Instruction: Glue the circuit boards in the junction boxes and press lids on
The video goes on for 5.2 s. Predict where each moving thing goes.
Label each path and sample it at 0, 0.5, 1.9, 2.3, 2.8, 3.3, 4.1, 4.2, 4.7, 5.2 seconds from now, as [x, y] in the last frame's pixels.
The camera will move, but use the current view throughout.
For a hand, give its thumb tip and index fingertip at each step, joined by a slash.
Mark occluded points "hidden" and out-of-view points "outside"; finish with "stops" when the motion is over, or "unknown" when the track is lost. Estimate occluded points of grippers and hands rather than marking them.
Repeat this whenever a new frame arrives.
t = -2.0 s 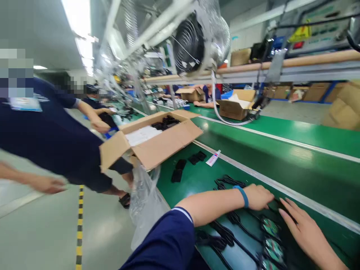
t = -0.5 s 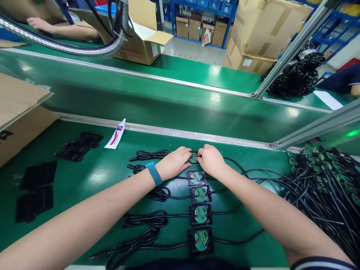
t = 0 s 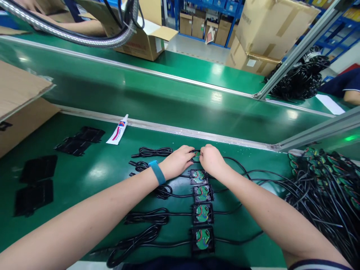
left hand: [193, 161]/[197, 156] [193, 162]/[196, 155] [194, 161]/[196, 155] [194, 161]/[197, 156] [195, 163]/[199, 146] [195, 161]/[197, 157] stops
right hand: [202, 155]/[201, 157] [199, 156]/[199, 157] [200, 155]/[197, 157] [206, 155]/[202, 150] [245, 178]/[244, 170] [248, 152]/[245, 150] [207, 154]/[206, 155] [206, 153]/[205, 155] [204, 157]/[201, 157] [202, 159]/[200, 158]

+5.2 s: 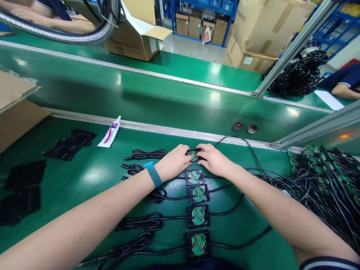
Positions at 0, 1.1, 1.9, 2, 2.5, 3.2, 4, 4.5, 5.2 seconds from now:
right hand: [197, 159]/[195, 159] [204, 156]/[196, 152] [195, 152]/[203, 157] [196, 153]/[203, 157] [200, 152]/[202, 153] [202, 150]/[205, 152] [202, 146]/[203, 149] [200, 150]/[201, 151] [199, 150]/[199, 152]

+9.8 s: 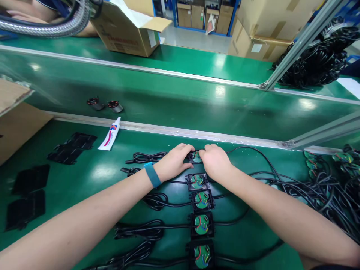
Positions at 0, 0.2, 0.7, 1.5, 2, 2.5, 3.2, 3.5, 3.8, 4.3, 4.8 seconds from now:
black junction box with green circuit board and cables: [196, 157] [196, 157] [196, 158] [197, 160] [198, 159] [196, 160] [202, 160] stops
left hand: [192, 166]/[196, 152] [192, 166]/[196, 152] [192, 166]/[196, 153] [194, 163]/[187, 164] [195, 161]/[187, 166] [199, 161]/[187, 167] [199, 163]/[191, 168] stops
right hand: [204, 157]/[202, 157] [202, 158]/[200, 158] [202, 160]/[200, 160] [203, 163]/[200, 164] [203, 159]/[200, 160] [203, 158]/[203, 162] [210, 159]/[208, 156] [212, 158]/[209, 162] [211, 157]/[209, 159] [212, 161]/[212, 163] [213, 162]/[209, 159]

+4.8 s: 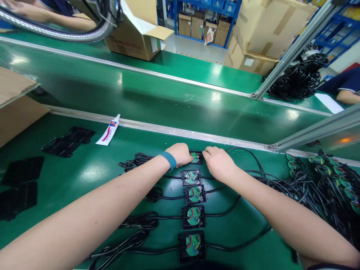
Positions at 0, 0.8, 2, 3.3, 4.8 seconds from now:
black junction box with green circuit board and cables: [195, 157] [193, 156] [192, 156] [193, 173] [193, 189]
black junction box with green circuit board and cables: [191, 177] [191, 177] [191, 177] [193, 180] [193, 196]
left hand: [194, 160]/[186, 164] [192, 157]/[181, 161] [184, 155]/[182, 159] [174, 177]/[171, 179] [169, 187]/[167, 194]
right hand: [207, 159]/[203, 157] [196, 163]/[198, 164] [197, 161]/[189, 155] [203, 183]/[195, 161] [222, 197]/[209, 178]

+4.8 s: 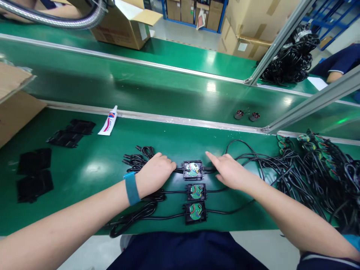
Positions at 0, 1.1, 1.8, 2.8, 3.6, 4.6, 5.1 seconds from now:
black junction box with green circuit board and cables: [192, 170] [159, 95] [152, 92] [125, 87] stops
black junction box with green circuit board and cables: [192, 173] [158, 94] [154, 94] [128, 94] hidden hidden hidden
black junction box with green circuit board and cables: [192, 176] [159, 99] [153, 98] [129, 98] hidden hidden hidden
black junction box with green circuit board and cables: [196, 192] [196, 192] [196, 192] [192, 214] [162, 96] [138, 97] [138, 97]
black junction box with green circuit board and cables: [195, 211] [195, 211] [195, 211] [192, 220] [162, 99] [138, 101] [138, 101]
left hand: [170, 168]/[169, 174] [141, 97]/[143, 96] [164, 96]/[155, 87] [156, 225]/[165, 201] [127, 90]/[133, 94] [199, 176]/[202, 167] [99, 196]/[90, 184]
right hand: [218, 173]/[206, 158] [215, 92]/[213, 93] [206, 183]/[196, 169] [196, 230]/[193, 205] [171, 105]/[168, 94] [290, 159]/[292, 156] unknown

